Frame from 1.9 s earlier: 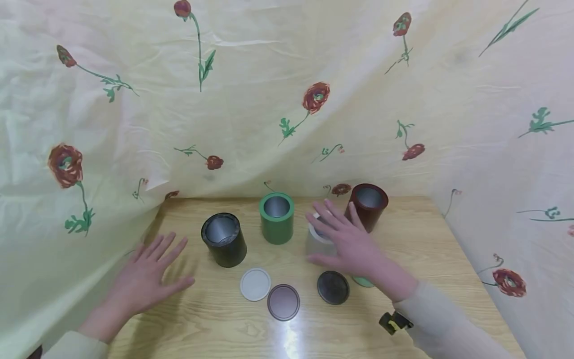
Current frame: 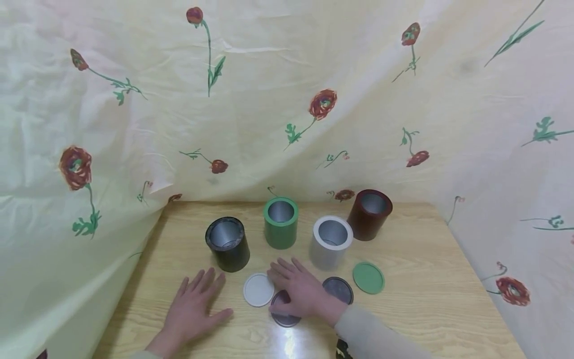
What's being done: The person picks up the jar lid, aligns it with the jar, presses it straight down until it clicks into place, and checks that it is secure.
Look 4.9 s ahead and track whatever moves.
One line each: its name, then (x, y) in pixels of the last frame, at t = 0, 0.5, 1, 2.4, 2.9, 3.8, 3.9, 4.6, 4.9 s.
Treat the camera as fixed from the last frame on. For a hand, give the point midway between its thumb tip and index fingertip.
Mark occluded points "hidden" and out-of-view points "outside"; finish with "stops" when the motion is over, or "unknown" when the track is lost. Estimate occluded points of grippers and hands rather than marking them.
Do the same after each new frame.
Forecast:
white round jar lid: (258, 289) (258, 289) (258, 289) (254, 296) (252, 297) (248, 291) (248, 289) (257, 264) (264, 251)
left hand: (237, 293) (245, 293) (251, 292) (254, 297) (254, 300) (250, 296) (249, 293) (255, 268) (263, 257)
right hand: (278, 290) (278, 292) (279, 289) (272, 294) (271, 297) (267, 290) (266, 287) (275, 264) (283, 252)

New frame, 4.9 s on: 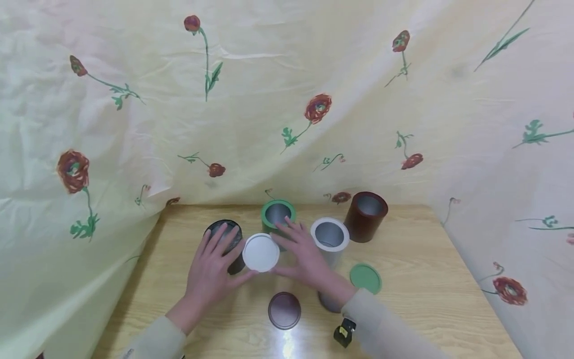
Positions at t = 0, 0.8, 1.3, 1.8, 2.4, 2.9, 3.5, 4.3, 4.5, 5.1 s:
white round jar lid: (261, 252) (293, 233) (315, 228) (325, 226) (328, 229) (329, 233) stops
left hand: (260, 258) (293, 237) (314, 229) (326, 227) (330, 229) (330, 233) (331, 234) unknown
right hand: (280, 254) (312, 235) (334, 231) (343, 230) (346, 233) stops

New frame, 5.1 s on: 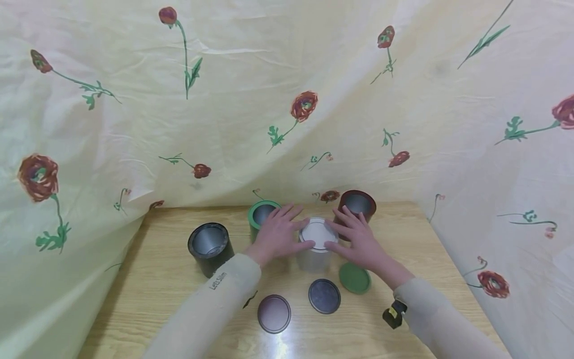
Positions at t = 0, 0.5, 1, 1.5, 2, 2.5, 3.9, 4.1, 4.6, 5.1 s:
right hand: (335, 234) (335, 234) (334, 234) (335, 232) (330, 243) (315, 266) (296, 306) (295, 307) stops

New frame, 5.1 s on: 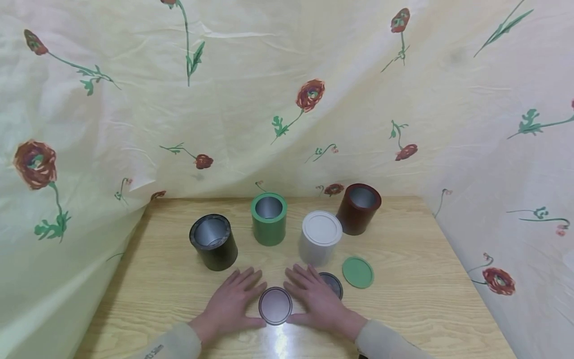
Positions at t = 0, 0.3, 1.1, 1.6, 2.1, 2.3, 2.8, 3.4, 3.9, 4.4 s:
dark red round jar lid: (275, 306) (275, 306) (275, 306) (272, 299) (269, 283) (272, 274) (286, 254) (304, 243) (322, 231) (337, 219)
left hand: (275, 303) (277, 305) (277, 306) (273, 300) (269, 284) (272, 275) (286, 254) (305, 242) (321, 229) (336, 217)
right hand: (294, 302) (292, 303) (291, 305) (291, 299) (289, 283) (291, 274) (305, 255) (324, 244) (340, 231) (358, 221)

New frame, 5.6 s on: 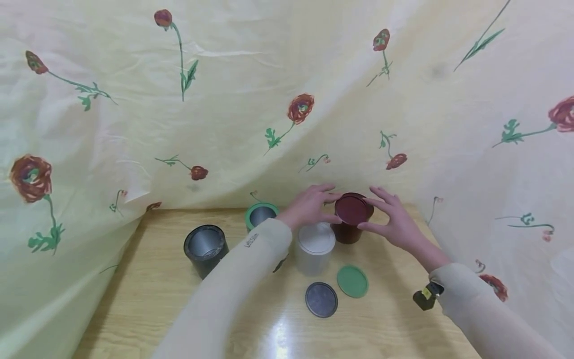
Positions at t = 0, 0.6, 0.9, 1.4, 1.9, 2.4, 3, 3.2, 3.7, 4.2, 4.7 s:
left hand: (351, 208) (359, 200) (357, 196) (356, 199) (357, 202) (358, 203) (357, 202) (356, 201) (358, 199) (359, 202) (358, 204)
right hand: (371, 213) (377, 205) (375, 201) (374, 204) (373, 207) (373, 207) (374, 205) (376, 203) (372, 203) stops

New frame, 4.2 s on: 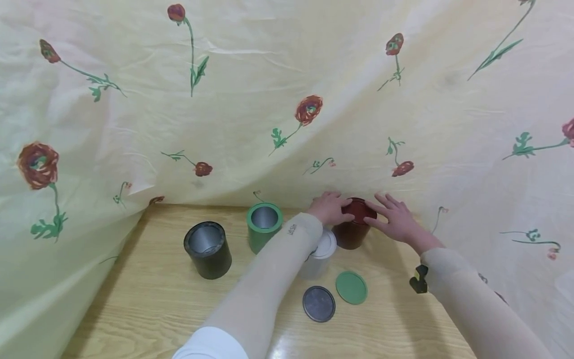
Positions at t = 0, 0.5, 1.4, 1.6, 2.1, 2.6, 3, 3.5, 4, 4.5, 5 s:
left hand: (363, 207) (362, 209) (363, 207) (358, 204) (344, 200) (325, 211) (313, 224) (302, 247) (300, 272) (303, 284) (306, 290)

